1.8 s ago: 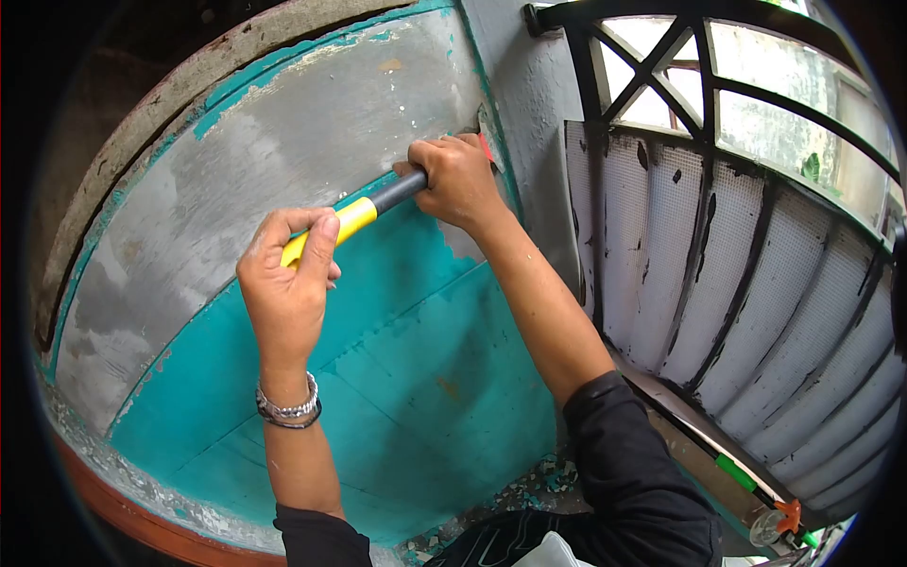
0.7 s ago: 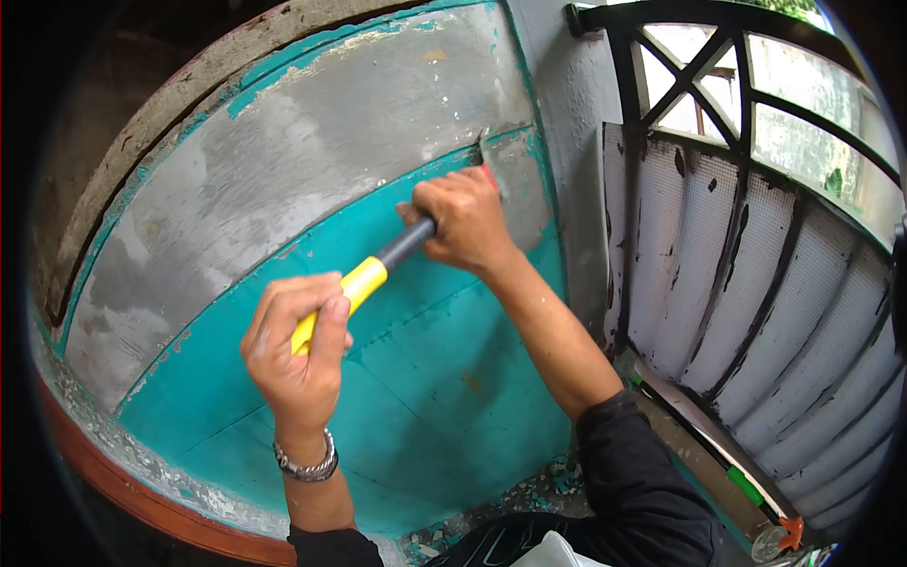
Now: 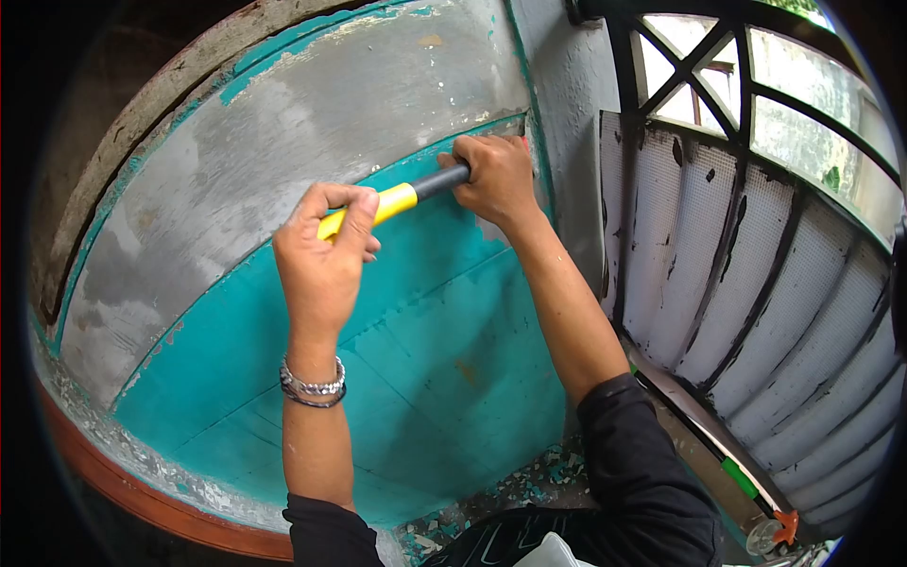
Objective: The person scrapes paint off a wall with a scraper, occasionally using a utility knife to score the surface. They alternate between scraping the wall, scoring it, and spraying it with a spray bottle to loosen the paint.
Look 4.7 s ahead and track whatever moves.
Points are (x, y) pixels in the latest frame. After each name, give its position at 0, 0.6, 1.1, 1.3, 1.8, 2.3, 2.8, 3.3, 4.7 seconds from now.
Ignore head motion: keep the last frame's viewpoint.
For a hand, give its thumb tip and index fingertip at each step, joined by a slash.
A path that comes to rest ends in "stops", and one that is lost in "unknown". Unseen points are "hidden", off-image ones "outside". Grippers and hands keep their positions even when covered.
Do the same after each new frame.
long scraper with red head and black and yellow handle: (439, 181) (463, 198) (439, 203) (449, 216) (512, 255) (603, 167) (607, 172) (393, 263) (324, 232)
left hand: (371, 192)/(367, 196) (410, 213)/(400, 221) (361, 215)/(364, 225) (380, 242)/(385, 242) (504, 369)/(493, 343) (370, 313)/(328, 286) (372, 320)/(331, 291) (327, 410)/(294, 324) (292, 326)/(277, 277)
right hand: (441, 159)/(468, 168) (453, 175)/(481, 186) (447, 186)/(466, 187) (457, 188)/(472, 191) (518, 222)/(531, 185) (575, 142)/(573, 115) (567, 139)/(572, 112) (433, 178)/(413, 174) (376, 135)/(346, 158)

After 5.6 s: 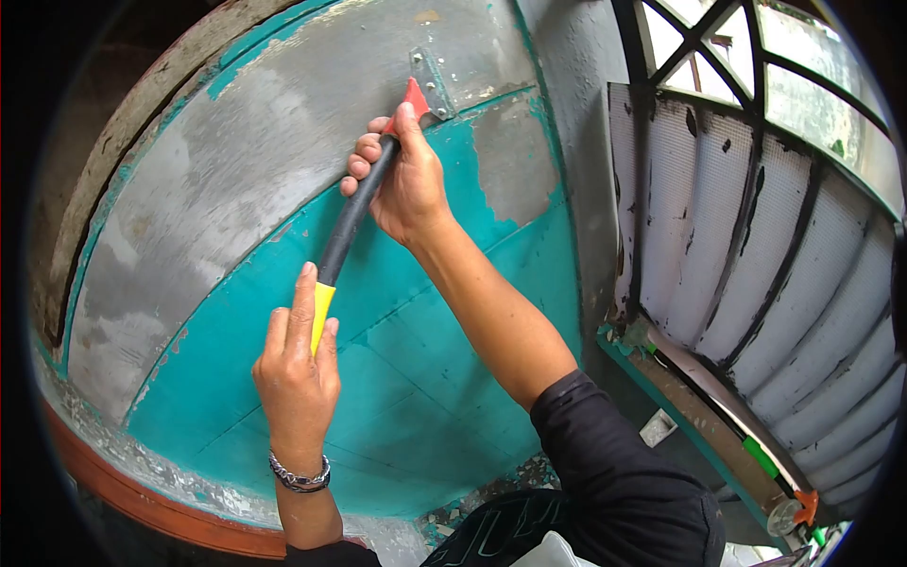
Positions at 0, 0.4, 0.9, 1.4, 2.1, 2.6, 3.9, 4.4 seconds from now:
long scraper with red head and black and yellow handle: (360, 201) (365, 197) (407, 174) (502, 208) (640, 235) (617, 64) (623, 54) (602, 55)
left hand: (324, 323)/(304, 262) (333, 309)/(315, 252) (372, 280)/(359, 217) (496, 321)/(467, 271) (468, 479)/(440, 457) (388, 420)/(336, 404) stops
right hand: (412, 100)/(371, 124) (419, 98)/(379, 123) (469, 81)/(428, 97) (509, 150)/(494, 149) (623, 224)/(615, 185) (542, 76)/(564, 70) (550, 74)/(573, 64) (531, 74)/(559, 64)

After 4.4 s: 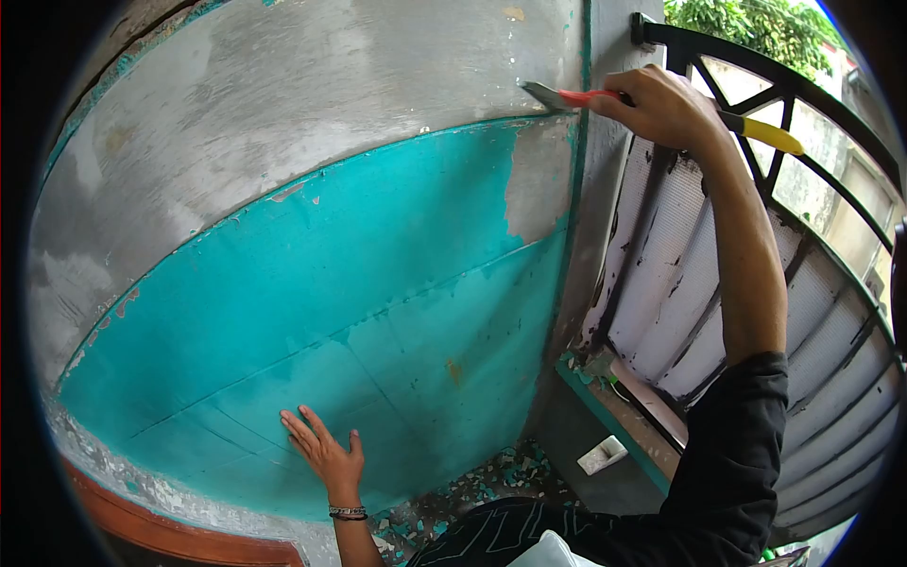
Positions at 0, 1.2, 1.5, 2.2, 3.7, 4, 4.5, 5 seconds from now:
long scraper with red head and black and yellow handle: (663, 109) (539, 117) (282, 181) (290, 353) (229, 279) (229, 267) (226, 261) (256, 244)
left hand: (347, 430)/(297, 405) (355, 449)/(306, 407) (357, 450)/(306, 409) (311, 472)/(270, 439) (169, 335)/(159, 284) (168, 315)/(161, 269) (162, 312)/(152, 262) (189, 287)/(183, 237)
right hand: (597, 105)/(618, 104) (394, 133)/(456, 128) (190, 233)/(254, 198) (333, 301)/(326, 286) (237, 296)/(245, 270) (227, 283)/(241, 260) (231, 266)/(239, 249) (258, 251)/(274, 229)

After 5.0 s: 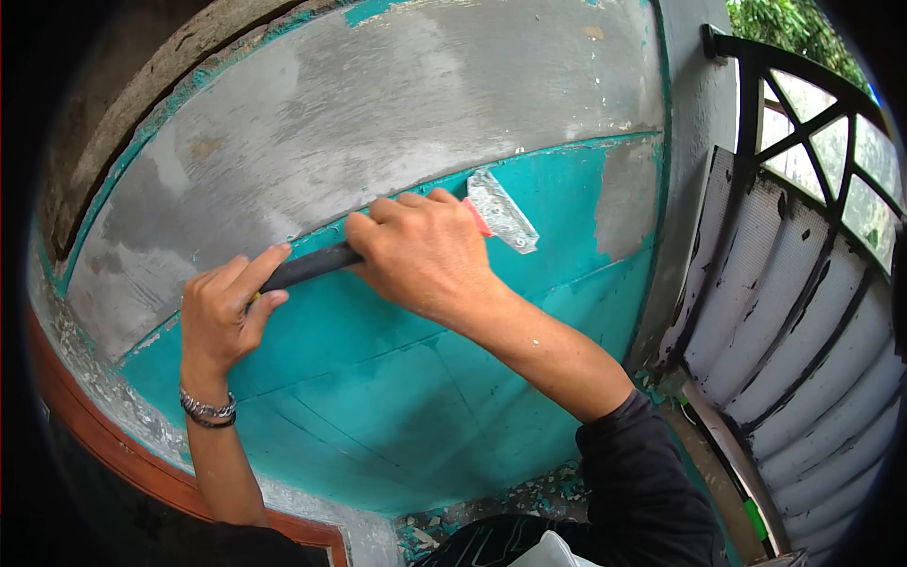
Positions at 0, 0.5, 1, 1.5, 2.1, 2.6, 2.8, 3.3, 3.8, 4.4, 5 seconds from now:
long scraper with red head and black and yellow handle: (357, 252) (381, 238) (382, 230) (387, 236) (539, 290) (656, 363) (659, 387) (625, 394) (648, 394) (646, 365) (664, 306)
left hand: (287, 289)/(281, 241) (309, 284)/(303, 234) (310, 259)/(304, 219) (318, 275)/(310, 231) (521, 368)/(509, 344) (597, 387)/(590, 367) (455, 245)/(422, 194) (527, 249)/(519, 181) (572, 253)/(591, 195) (565, 212)/(564, 143) (581, 231)/(588, 165)
right hand: (358, 259)/(376, 240) (381, 251)/(403, 229) (381, 240)/(400, 222) (391, 246)/(410, 224) (557, 264)/(524, 240) (629, 393)/(621, 373) (634, 415)/(629, 401) (622, 424)/(616, 414) (642, 420)/(634, 414) (645, 393)/(637, 376) (663, 342)/(666, 300)

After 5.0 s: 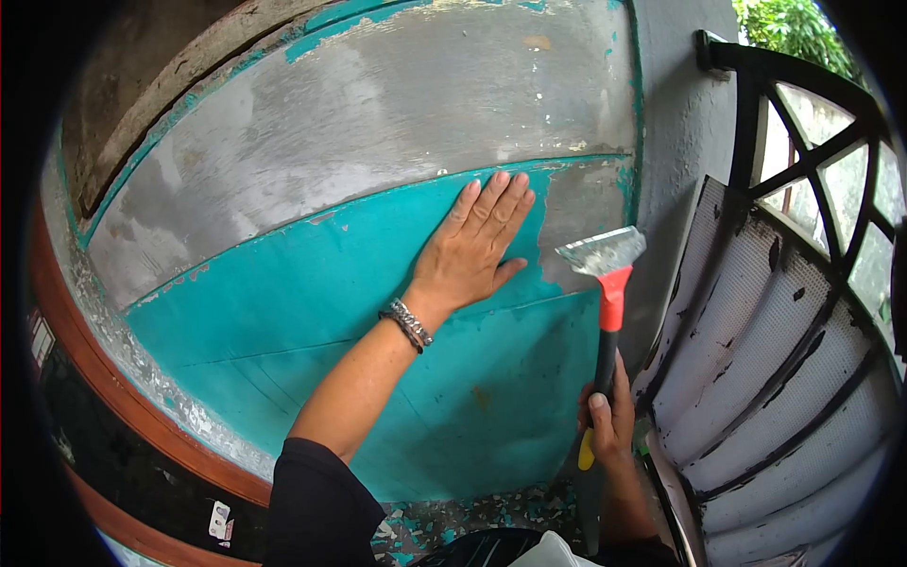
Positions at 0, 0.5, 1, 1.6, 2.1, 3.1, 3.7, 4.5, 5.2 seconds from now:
long scraper with red head and black and yellow handle: (607, 352) (606, 301) (642, 269) (637, 246) (638, 232) (582, 210) (471, 210) (414, 206) (423, 216)
left hand: (521, 258)/(527, 189) (495, 373)/(490, 329) unknown
right hand: (595, 391)/(613, 345) (604, 338)/(623, 286) (635, 299)/(652, 256) (633, 272)/(646, 233) (634, 252)/(640, 210) (596, 234)/(587, 185) (497, 235)/(466, 190) (447, 226)/(405, 191) (455, 237)/(413, 195)

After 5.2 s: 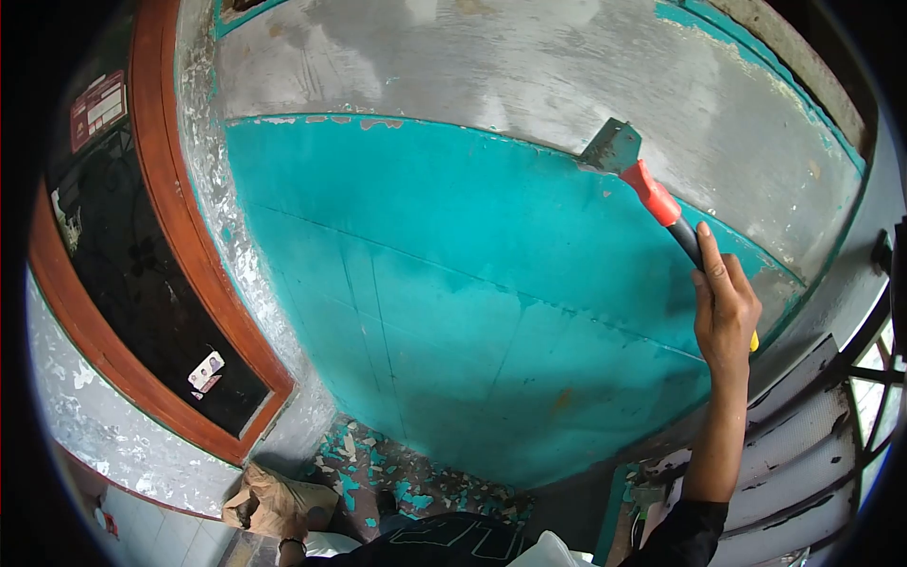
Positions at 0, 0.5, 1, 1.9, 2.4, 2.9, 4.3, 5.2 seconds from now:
long scraper with red head and black and yellow handle: (686, 238) (656, 216) (665, 223) (553, 165) (559, 167) (476, 156) (452, 150) (286, 127)
left hand: (303, 512)/(293, 512) (301, 507)/(291, 503) (306, 506)/(294, 501) (323, 474)/(313, 463) (326, 483)/(313, 472) (415, 195)/(437, 177) (401, 132)/(361, 116) (322, 146)/(311, 138)
right hand: (692, 271)/(699, 220) (673, 248)/(669, 197) (667, 250)/(672, 201) (582, 199)/(568, 145) (572, 197)/(557, 143) (495, 180)/(467, 125) (539, 233)/(536, 189) (335, 168)/(334, 136)

